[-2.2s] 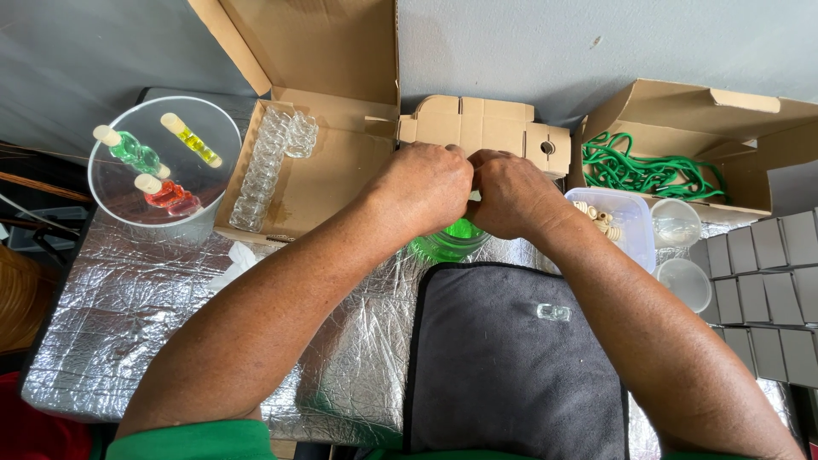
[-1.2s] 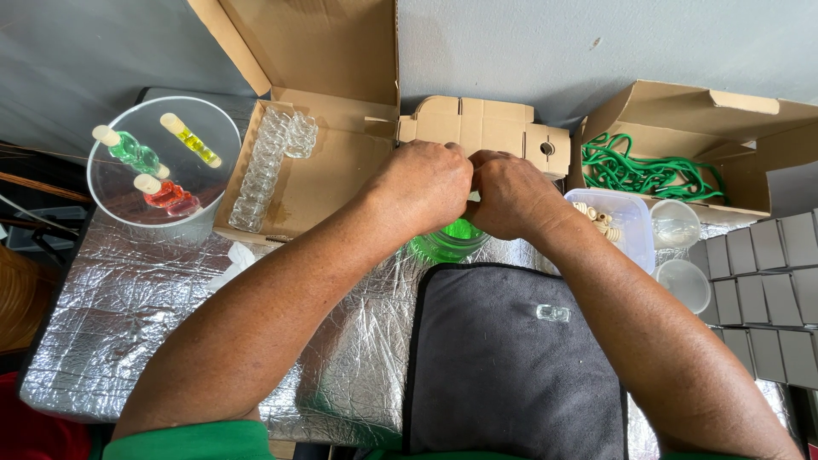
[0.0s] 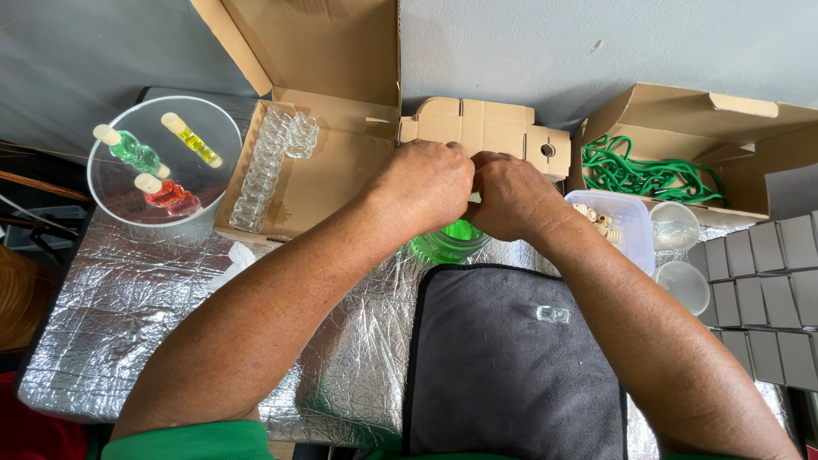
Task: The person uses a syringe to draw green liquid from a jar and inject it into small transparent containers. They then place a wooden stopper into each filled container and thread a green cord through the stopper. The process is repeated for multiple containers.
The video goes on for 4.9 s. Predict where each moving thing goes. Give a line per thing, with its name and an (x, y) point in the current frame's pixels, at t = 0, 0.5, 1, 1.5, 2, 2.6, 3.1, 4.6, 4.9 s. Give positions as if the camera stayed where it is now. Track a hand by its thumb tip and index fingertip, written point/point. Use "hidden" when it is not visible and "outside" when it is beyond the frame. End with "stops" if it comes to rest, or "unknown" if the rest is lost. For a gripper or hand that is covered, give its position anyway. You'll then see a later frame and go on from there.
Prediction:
clear plastic syringe: hidden hidden hidden hidden (498, 168) (519, 177) (525, 181) (626, 227) (615, 226)
small clear glass bottle: (552, 314) (552, 314) (552, 314) (552, 314) (552, 314) (552, 314) (552, 314) (552, 297) (546, 291)
left hand: (453, 178)/(445, 182) (454, 177)/(445, 182) (454, 178)/(447, 182) (458, 183)/(449, 182) (498, 180)/(489, 154) (532, 336)/(524, 291) (550, 339)/(550, 283) (554, 284)/(574, 286) (547, 257)/(575, 282)
right hand: (456, 207)/(476, 210) (457, 206)/(478, 210) (457, 207)/(477, 210) (456, 211)/(465, 202) (485, 188)/(488, 185) (511, 170)/(507, 169) (519, 167)/(518, 176) (662, 206)/(648, 182) (645, 203)/(634, 182)

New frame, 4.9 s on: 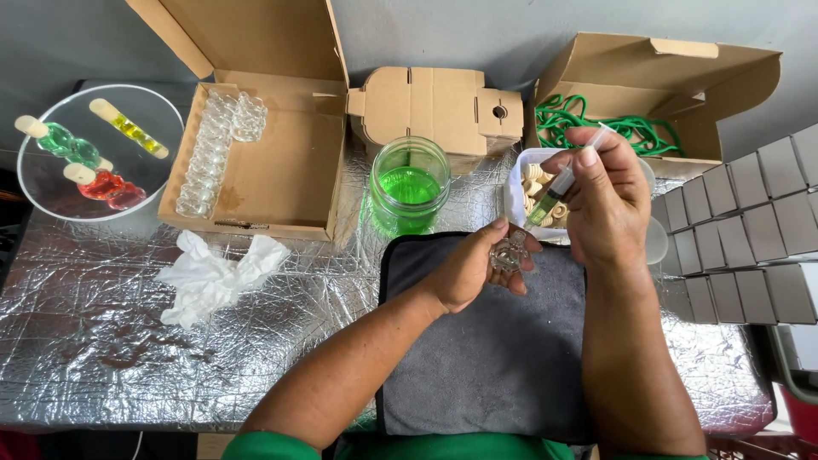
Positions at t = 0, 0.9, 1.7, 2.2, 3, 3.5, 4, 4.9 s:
clear plastic syringe: (565, 179) (544, 183) (530, 190) stops
right hand: (590, 151)/(580, 132) (555, 163)/(579, 112) (524, 193)/(551, 129) (525, 192)/(552, 131) (526, 192)/(549, 132) (527, 191)/(549, 133) (528, 190)/(549, 135) (527, 189)/(544, 137)

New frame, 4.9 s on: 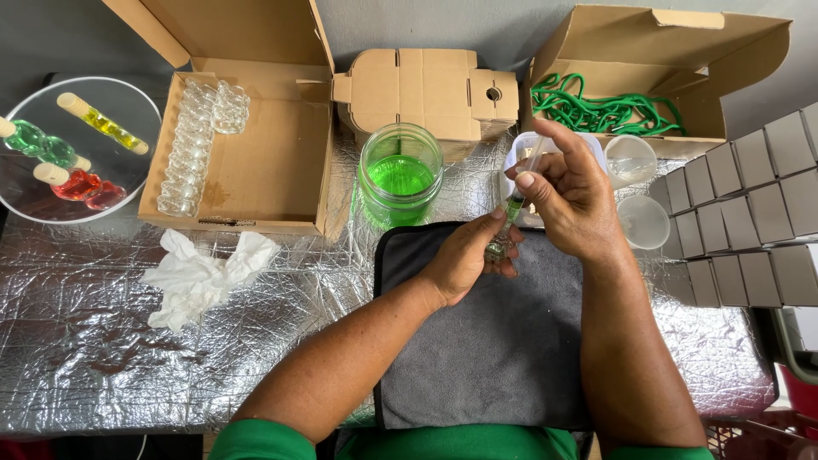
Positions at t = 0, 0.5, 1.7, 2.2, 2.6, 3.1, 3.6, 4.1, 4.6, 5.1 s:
clear plastic syringe: (525, 179) (532, 179) (585, 148) (582, 150) (582, 150) (580, 153) (580, 154) (578, 155) stops
small clear glass bottle: (496, 248) (503, 248) (536, 235) stops
left hand: (502, 205)/(521, 234) (510, 203)/(529, 233) (547, 186)/(572, 205) (544, 187)/(567, 207) (542, 188)/(568, 206) (542, 189)/(565, 208) (544, 189)/(565, 209) (543, 189)/(565, 210) (543, 192)/(565, 210) (548, 181)/(565, 220)
right hand: (525, 174)/(542, 119) (533, 172)/(551, 113) (583, 142)/(611, 76) (581, 144)/(604, 83) (583, 144)/(603, 83) (579, 146)/(601, 90) (580, 145)/(599, 89) (582, 145)/(597, 94) (582, 145)/(596, 95) (579, 141)/(594, 87)

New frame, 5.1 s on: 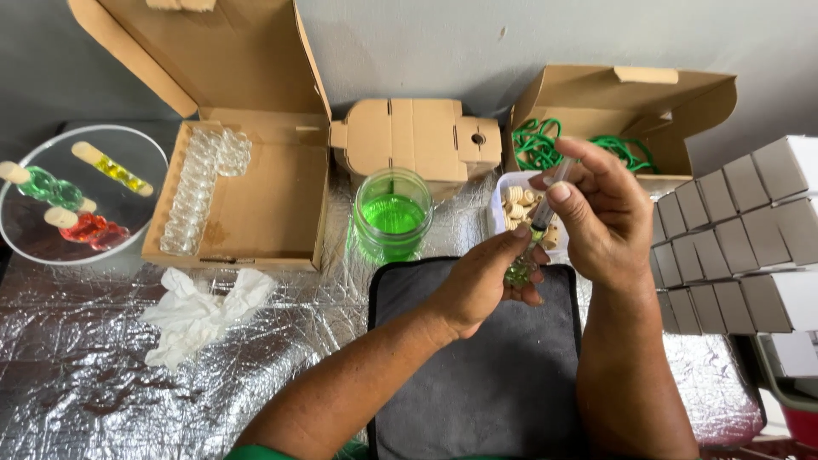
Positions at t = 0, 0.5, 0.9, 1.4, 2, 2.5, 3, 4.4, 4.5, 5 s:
small clear glass bottle: (518, 272) (518, 271) (517, 271) (515, 267) (515, 268) (514, 268) (516, 267) (514, 266) (515, 266) (526, 254)
left hand: (528, 218)/(547, 253) (529, 219)/(546, 253) (528, 217)/(547, 251) (526, 214)/(546, 247) (525, 214)/(544, 246) (525, 214)/(544, 247) (526, 213)/(545, 247) (524, 215)/(543, 246) (523, 219)/(544, 242) (541, 261)/(541, 255)
right hand: (553, 182)/(564, 135) (556, 182)/(565, 139) (554, 182)/(565, 135) (547, 190)/(560, 130) (549, 188)/(561, 134) (549, 188)/(563, 134) (552, 187)/(564, 135) (553, 189)/(561, 146) (554, 189)/(562, 144) (564, 208)/(580, 157)

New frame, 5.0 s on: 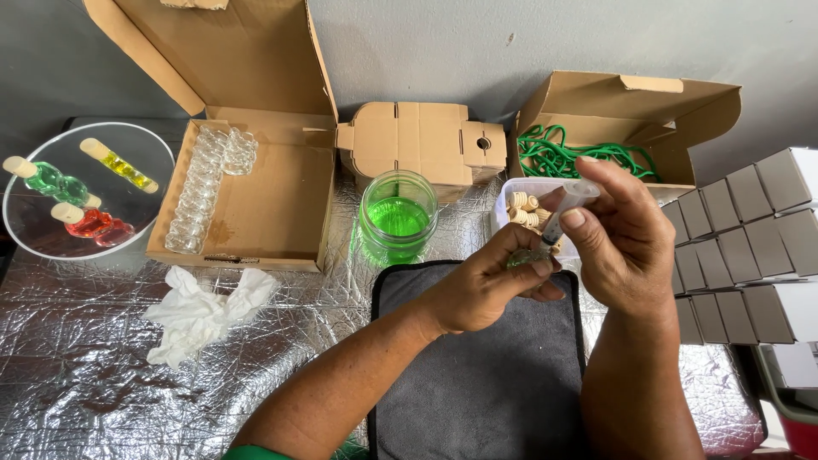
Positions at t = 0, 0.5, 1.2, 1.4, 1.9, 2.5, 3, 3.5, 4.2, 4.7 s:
clear plastic syringe: (565, 211) (595, 237) (528, 253) (522, 258) (522, 197) (416, 192) (407, 207) (404, 214) hidden hidden
small clear glass bottle: (529, 261) (537, 271) (516, 301) stops
left hand: (544, 268)/(544, 262) (555, 286)/(555, 261) (519, 318)/(519, 291) (518, 320)/(517, 290) (511, 372)/(505, 333) (423, 196)/(394, 182) (410, 185)/(388, 190) (417, 177)/(398, 173) (391, 188)/(380, 174) (387, 188)/(380, 181)
right hand: (569, 215)/(585, 165) (604, 245)/(609, 192) (529, 269)/(528, 210) (522, 268)/(516, 218) (521, 202)/(527, 148) (408, 200)/(410, 180) (402, 205)/(399, 181) (401, 202)/(403, 189) stops

